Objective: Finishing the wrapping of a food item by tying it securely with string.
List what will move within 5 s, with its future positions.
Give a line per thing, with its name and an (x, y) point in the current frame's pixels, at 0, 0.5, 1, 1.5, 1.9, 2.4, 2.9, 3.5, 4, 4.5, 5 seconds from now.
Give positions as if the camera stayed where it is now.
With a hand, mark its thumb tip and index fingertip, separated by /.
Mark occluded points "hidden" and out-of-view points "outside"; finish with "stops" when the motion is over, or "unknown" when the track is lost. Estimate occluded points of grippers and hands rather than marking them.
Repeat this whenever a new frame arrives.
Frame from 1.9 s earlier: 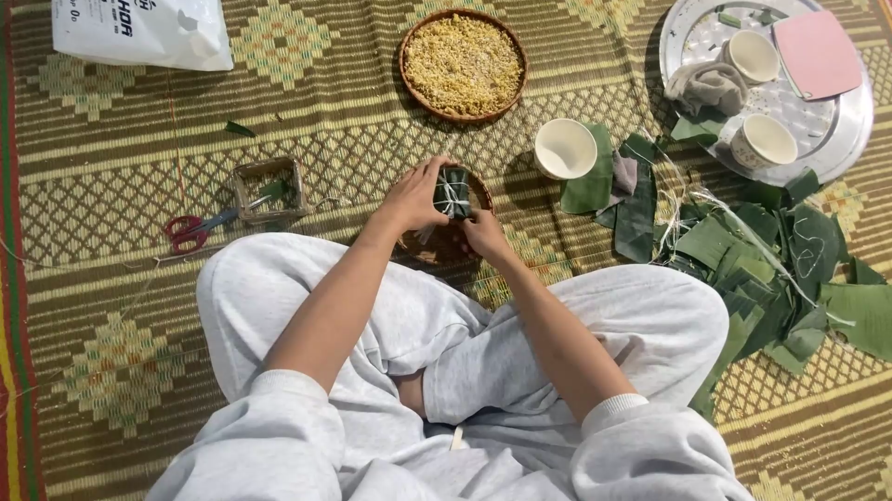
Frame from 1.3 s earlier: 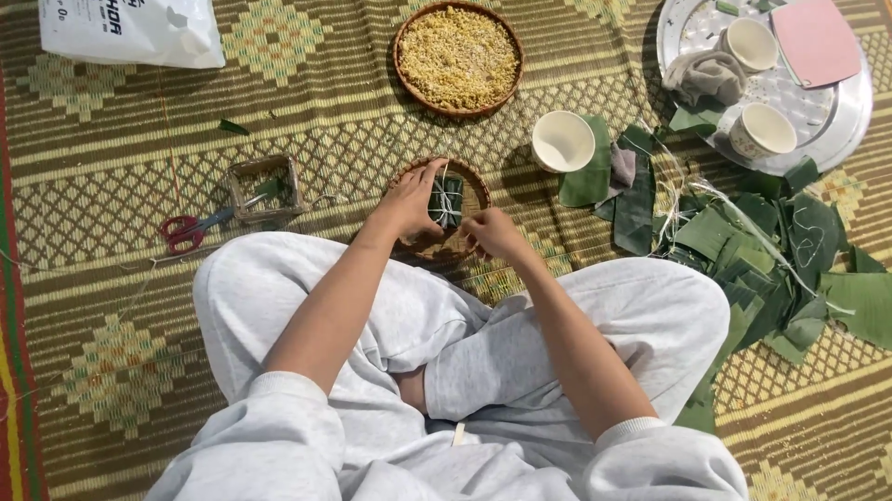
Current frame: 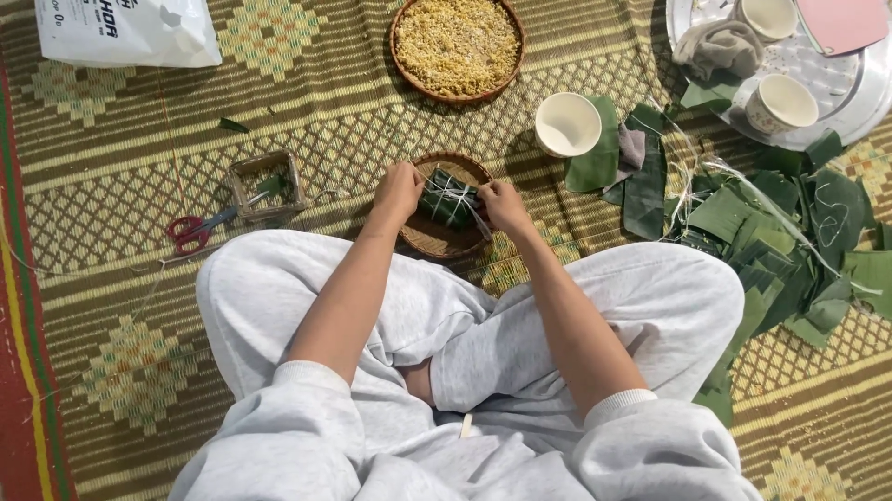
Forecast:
green leaf-wrapped parcel: (449, 199) (452, 198) (452, 201) (452, 201) (452, 201) (452, 201) (459, 204) (468, 153) (473, 220) (466, 228) (464, 225)
thin pale tying string: (449, 192) (450, 191) (448, 191) (450, 189) (456, 196) (452, 197) (472, 200) (458, 202) (472, 209) (463, 217) (464, 216)
left hand: (419, 186)/(421, 200) (422, 164)/(420, 171) (427, 152)/(424, 148) (450, 127)/(451, 125) (444, 140)/(445, 144) (441, 138)/(439, 91) (436, 222)/(466, 177) (478, 156)/(479, 151) (464, 246)/(473, 198) (427, 206)/(432, 207) (432, 225)/(423, 226)
right hand: (478, 191)/(476, 197) (483, 205)/(481, 214) (494, 196)/(491, 202) (490, 196)/(489, 202) (496, 195)/(492, 202) (504, 194)/(503, 199) (507, 195)/(503, 201) (496, 202)/(493, 208) (494, 209)/(494, 214) (492, 216)/(493, 219) (498, 218)/(495, 220)

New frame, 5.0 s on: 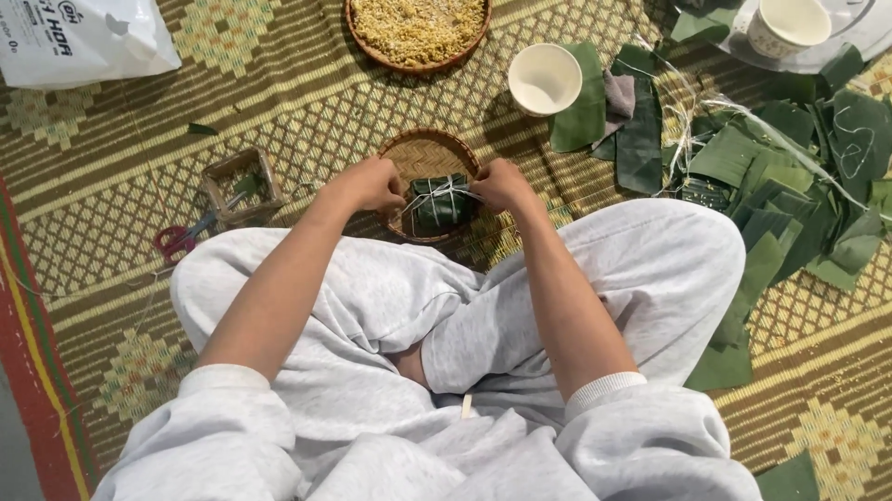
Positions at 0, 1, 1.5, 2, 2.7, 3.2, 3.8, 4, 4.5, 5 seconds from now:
thin pale tying string: (438, 191) (431, 189) (428, 184) (428, 181) (429, 175) (425, 176) (425, 172) (429, 176) (421, 179) (422, 180)
left hand: (404, 204)/(395, 206) (415, 155)/(414, 166) (415, 168)/(419, 141) (418, 171)/(422, 167) (419, 174)/(423, 179) (423, 186)/(431, 188) (425, 176)/(430, 177) (424, 175)/(427, 172) (414, 169)/(419, 165) (418, 174)/(420, 169)
right hand: (474, 189)/(474, 192) (459, 169)/(463, 173) (453, 180)/(449, 175) (444, 180)/(445, 166) (441, 175)/(441, 170) (426, 173)/(426, 170) (419, 163)/(426, 159) (432, 175)/(443, 162) (430, 200)/(440, 181) (430, 199)/(443, 187)

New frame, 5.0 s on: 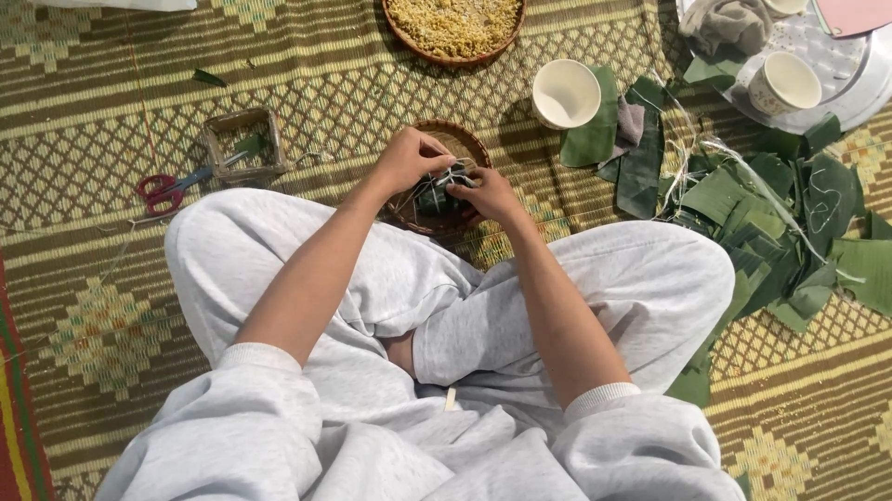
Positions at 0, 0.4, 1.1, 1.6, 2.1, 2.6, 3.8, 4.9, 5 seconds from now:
left hand: (449, 163)/(451, 159) (454, 157)/(454, 152) (444, 153)/(437, 158) (403, 155)/(395, 173) (404, 171)/(398, 184) (392, 187)/(389, 192) (464, 148)/(464, 149) (441, 161)/(443, 157) (441, 158)/(441, 155)
right hand: (450, 190)/(462, 181) (456, 160)/(458, 152) (489, 142)/(479, 155) (491, 145)/(481, 162) (479, 149)/(472, 166) (478, 156)/(471, 170) (445, 169)/(438, 164) (452, 152)/(452, 149) (454, 152)/(453, 149)

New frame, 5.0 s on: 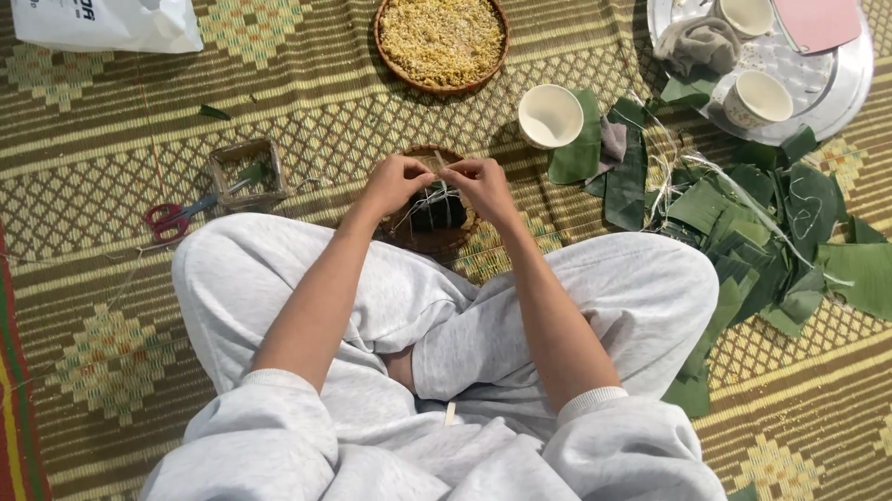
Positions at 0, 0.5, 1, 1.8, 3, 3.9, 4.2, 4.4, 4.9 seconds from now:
left hand: (430, 179)/(430, 176) (431, 179)/(438, 182) (432, 188)/(449, 189) (441, 192)/(436, 200) (434, 182)/(436, 178) stops
right hand: (441, 173)/(440, 170) (431, 183)/(428, 183) (431, 166)/(428, 165) (436, 161)/(436, 159) (440, 192)/(440, 187) (440, 188)/(439, 181) (439, 190)/(440, 183) (438, 189)/(442, 177) (439, 187)/(434, 174)

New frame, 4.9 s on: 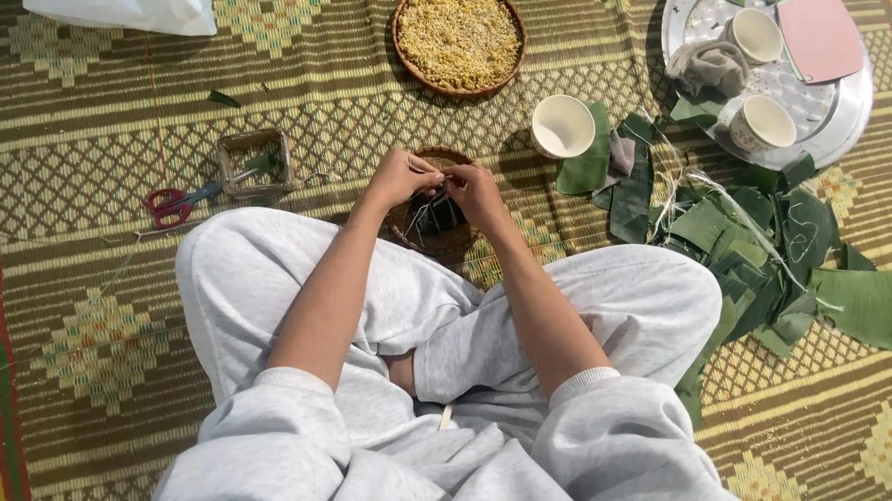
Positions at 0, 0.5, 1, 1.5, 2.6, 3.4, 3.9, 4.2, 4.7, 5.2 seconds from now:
green leaf-wrapped parcel: (436, 209) (436, 209) (436, 209) (436, 209) (436, 209) (436, 209) (436, 209) (436, 209) (442, 208) (453, 199)
thin pale tying string: (439, 188) (439, 188) (440, 186) (442, 187) (441, 188) (439, 182) (441, 187) (441, 191) (454, 201) (457, 193)
left hand: (437, 179)/(439, 175) (432, 182)/(436, 177) (430, 184)/(431, 179) (423, 190)/(423, 189) (436, 165)/(433, 168) (432, 172)/(430, 174) (432, 172)/(435, 152) (427, 166)/(429, 157) (427, 240)/(423, 173) (428, 218)/(433, 168)
right hand: (443, 186)/(439, 173) (444, 185)/(440, 177) (452, 169)/(454, 163) (461, 171)/(464, 155) (458, 166)/(461, 150) (444, 181)/(446, 179) (456, 169)/(457, 171) (469, 172)/(467, 175) (473, 198)/(472, 198) (472, 208)/(474, 207)

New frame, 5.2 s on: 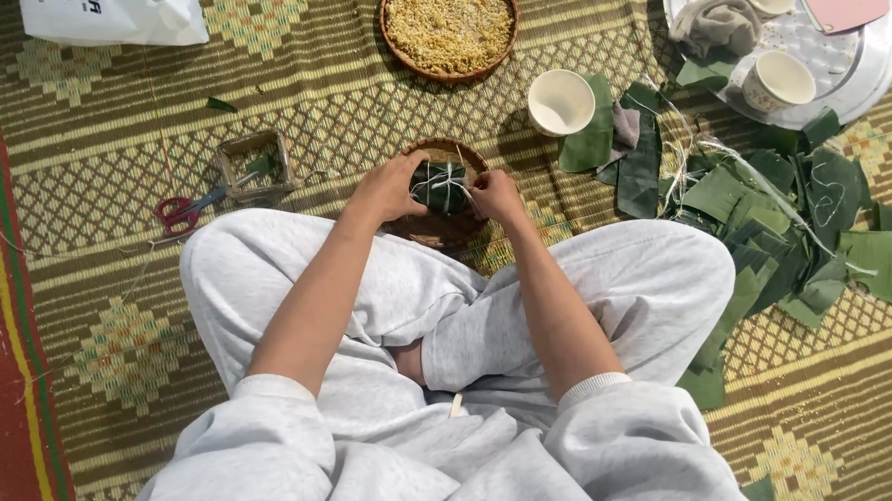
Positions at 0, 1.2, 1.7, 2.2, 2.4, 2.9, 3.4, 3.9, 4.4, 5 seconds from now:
green leaf-wrapped parcel: (439, 188) (432, 190) (433, 193) (438, 191) (439, 191) (438, 197) (435, 196) (429, 200) (427, 214) (427, 217)
thin pale tying string: (452, 180) (432, 182) (431, 182) (437, 186) (438, 186) (437, 191) (435, 190) (429, 193) (430, 207) (431, 214)
left hand: (422, 209)/(423, 157) (387, 186)/(391, 190) (403, 160)/(400, 165) (398, 143)/(398, 146) (396, 146)/(398, 151) (393, 154)/(396, 158) (394, 154)/(394, 155) (383, 161)/(380, 165) (387, 189)/(376, 185) (392, 171)/(391, 180)
right hand: (469, 194)/(471, 192) (456, 150)/(455, 151) (463, 149)/(459, 151) (476, 147)/(472, 151) (476, 150)/(473, 155) (467, 167)/(466, 168) (466, 172)/(464, 174) (462, 170)/(459, 174) (459, 194)/(458, 199) (467, 165)/(467, 169)

